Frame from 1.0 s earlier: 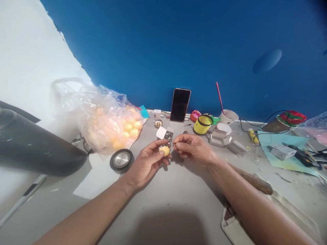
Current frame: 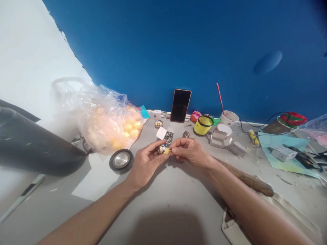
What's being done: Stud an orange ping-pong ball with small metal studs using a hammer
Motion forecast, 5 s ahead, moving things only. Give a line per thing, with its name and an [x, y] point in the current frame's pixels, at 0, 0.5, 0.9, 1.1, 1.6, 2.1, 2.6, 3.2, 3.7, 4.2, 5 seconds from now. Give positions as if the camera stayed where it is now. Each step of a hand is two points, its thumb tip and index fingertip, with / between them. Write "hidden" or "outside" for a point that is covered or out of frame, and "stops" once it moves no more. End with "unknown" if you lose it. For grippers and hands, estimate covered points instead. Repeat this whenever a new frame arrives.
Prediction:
orange ping-pong ball with metal studs: [164, 150] [164, 151] [164, 151] [164, 151] [164, 151] [164, 153] [167, 153] [168, 153] [161, 153] [164, 154] [166, 160]
claw hammer with wooden handle: [227, 167] [227, 167] [227, 167] [227, 167] [227, 167] [227, 167] [227, 167] [227, 167] [218, 158] stops
left hand: [169, 155]/[166, 143] [170, 156]/[166, 145] [170, 156]/[167, 145] [170, 157]/[167, 145] [170, 157]/[167, 145] [169, 157]/[166, 144] [172, 157]/[170, 146] [171, 156]/[171, 145] [164, 156]/[168, 147] [171, 161]/[169, 149] [173, 165]/[172, 159]
right hand: [171, 151]/[171, 151] [170, 151]/[171, 152] [169, 152]/[170, 152] [169, 151]/[171, 152] [169, 152]/[171, 152] [168, 153]/[171, 154] [173, 143]/[177, 149] [172, 142]/[178, 149] [187, 150]/[191, 145] unknown

